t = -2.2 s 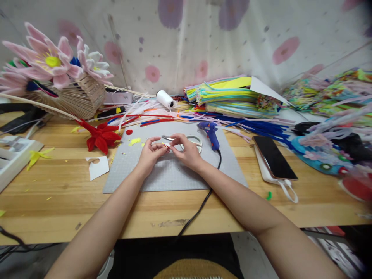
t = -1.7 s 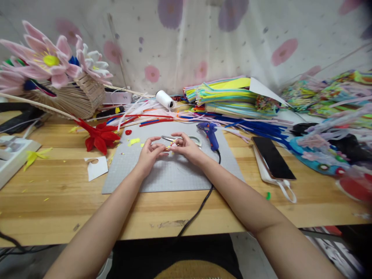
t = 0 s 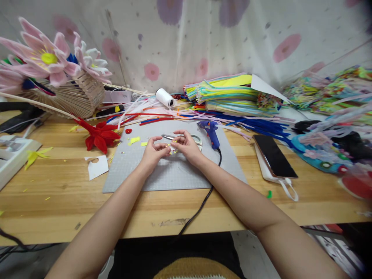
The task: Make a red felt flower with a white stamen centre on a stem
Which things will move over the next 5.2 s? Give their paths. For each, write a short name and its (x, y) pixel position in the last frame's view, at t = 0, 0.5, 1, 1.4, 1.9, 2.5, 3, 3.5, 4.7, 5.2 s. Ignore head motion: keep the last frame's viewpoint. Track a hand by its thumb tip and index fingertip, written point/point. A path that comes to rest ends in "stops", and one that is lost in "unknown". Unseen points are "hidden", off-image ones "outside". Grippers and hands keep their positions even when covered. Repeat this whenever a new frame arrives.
small red and white stamen centre: (172, 149) (172, 149) (171, 149) (171, 149) (172, 148) (171, 151) (170, 153) (171, 153) (163, 152) (162, 151)
left hand: (172, 148)/(162, 139) (171, 147)/(161, 139) (171, 148)/(161, 139) (173, 149)/(162, 138) (172, 147)/(162, 138) (171, 143)/(162, 138) (150, 140)/(141, 135) (170, 154)/(168, 140) (160, 147)/(151, 138) (149, 142)/(144, 136)
right hand: (170, 144)/(174, 134) (170, 144)/(174, 134) (169, 145)/(175, 133) (170, 144)/(175, 134) (170, 145)/(176, 132) (169, 147)/(175, 132) (168, 147)/(171, 134) (190, 137)/(188, 134) (184, 141)/(180, 137) (184, 141)/(182, 138)

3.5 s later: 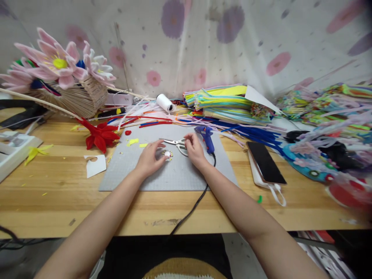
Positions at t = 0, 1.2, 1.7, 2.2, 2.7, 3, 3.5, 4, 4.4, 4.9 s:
small red and white stamen centre: (167, 155) (160, 154) (159, 153) (156, 153) (156, 149) (159, 149) (164, 151) (165, 152) (165, 151) (163, 151)
left hand: (166, 156)/(165, 142) (157, 149)/(149, 140) (147, 143)/(142, 138) (160, 157)/(161, 142) (154, 151)/(153, 141) (159, 150)/(152, 140) (169, 150)/(159, 141) (167, 151)/(158, 143) (167, 150)/(158, 143) (164, 149)/(156, 143)
right hand: (186, 140)/(184, 138) (181, 144)/(178, 140) (181, 144)/(179, 141) (179, 144)/(178, 141) (180, 144)/(179, 141) (176, 146)/(176, 140) (168, 149)/(171, 140) (169, 148)/(171, 140) (168, 149)/(171, 141) (171, 146)/(173, 142)

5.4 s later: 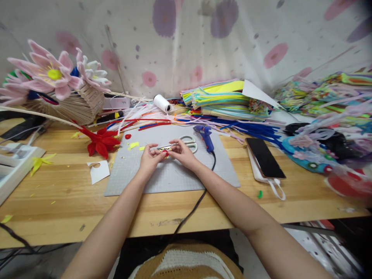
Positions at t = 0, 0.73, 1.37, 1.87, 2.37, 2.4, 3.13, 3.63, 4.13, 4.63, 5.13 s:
small red and white stamen centre: (166, 153) (174, 146) (174, 148) (174, 148) (164, 142) (161, 143) (174, 148) stops
red flower on a long stem: (103, 142) (106, 142) (120, 131) (150, 136) (145, 125) (144, 124) (153, 111) (155, 120) (156, 126) (154, 132) (150, 131)
left hand: (168, 152)/(158, 146) (95, 132)/(93, 137) (99, 121)/(110, 118) (154, 124)/(164, 122) unknown
right hand: (167, 152)/(170, 144) (176, 145)/(179, 141) (177, 145)/(176, 141) (162, 137)/(163, 125) (159, 134)/(163, 131) (155, 136)/(159, 132) (178, 140)/(178, 148) (174, 145)/(181, 147) (168, 127)/(172, 121) (166, 134)/(172, 125) (175, 147)/(175, 132)

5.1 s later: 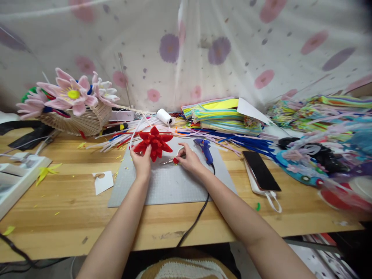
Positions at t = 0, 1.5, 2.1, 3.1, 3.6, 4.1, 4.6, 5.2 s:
small red and white stamen centre: (176, 160) (167, 141) hidden hidden hidden hidden hidden (160, 158)
red flower on a long stem: (154, 143) (163, 145) (165, 144) (160, 149) (153, 152) stops
white-handled scissors: (176, 158) (176, 158) (176, 158) (176, 158) (178, 158) (182, 158) (192, 164) (192, 164)
left hand: (149, 144)/(138, 145) (163, 149)/(153, 148) (163, 147)/(152, 147) (161, 154)/(145, 142) (153, 153)/(136, 140) (148, 158)/(139, 153) (151, 156)/(149, 152) (156, 159)/(158, 160)
right hand: (177, 158)/(176, 144) (170, 147)/(168, 132) (170, 144)/(177, 128) (162, 153)/(178, 139) (184, 159)/(178, 151) (182, 159)/(180, 148) (161, 157)/(162, 144) (164, 153)/(169, 144)

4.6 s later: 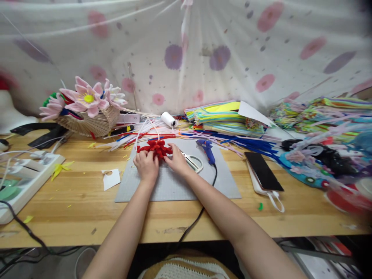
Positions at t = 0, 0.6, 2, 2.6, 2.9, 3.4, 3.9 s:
small red and white stamen centre: hidden (164, 155) (179, 157) (182, 159) (183, 163) (188, 156) (185, 152)
blue hot glue gun: (206, 148) (206, 148) (206, 148) (206, 148) (206, 148) (216, 140) (206, 141)
left hand: (156, 155)/(154, 152) (161, 157)/(162, 158) (184, 155)/(176, 153) (183, 156)/(178, 157) (183, 160)/(179, 159) (188, 154)/(185, 153) (183, 149)/(178, 150)
right hand: (164, 156)/(166, 144) (168, 151)/(173, 143) (179, 156)/(184, 140) (185, 158)/(186, 144) (211, 162)/(212, 162) (209, 145)/(210, 144) (200, 148)/(198, 146)

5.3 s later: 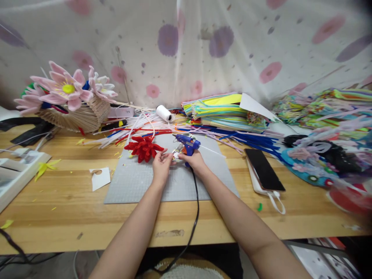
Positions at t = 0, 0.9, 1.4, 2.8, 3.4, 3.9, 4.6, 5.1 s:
blue hot glue gun: (189, 143) (198, 151) (195, 152) (196, 153) (196, 151) (197, 152) stops
right hand: (177, 155)/(181, 152) (195, 158)/(196, 159) (192, 159)/(191, 156) (192, 159)/(190, 156) (191, 158)/(190, 155) (193, 160)/(191, 157) stops

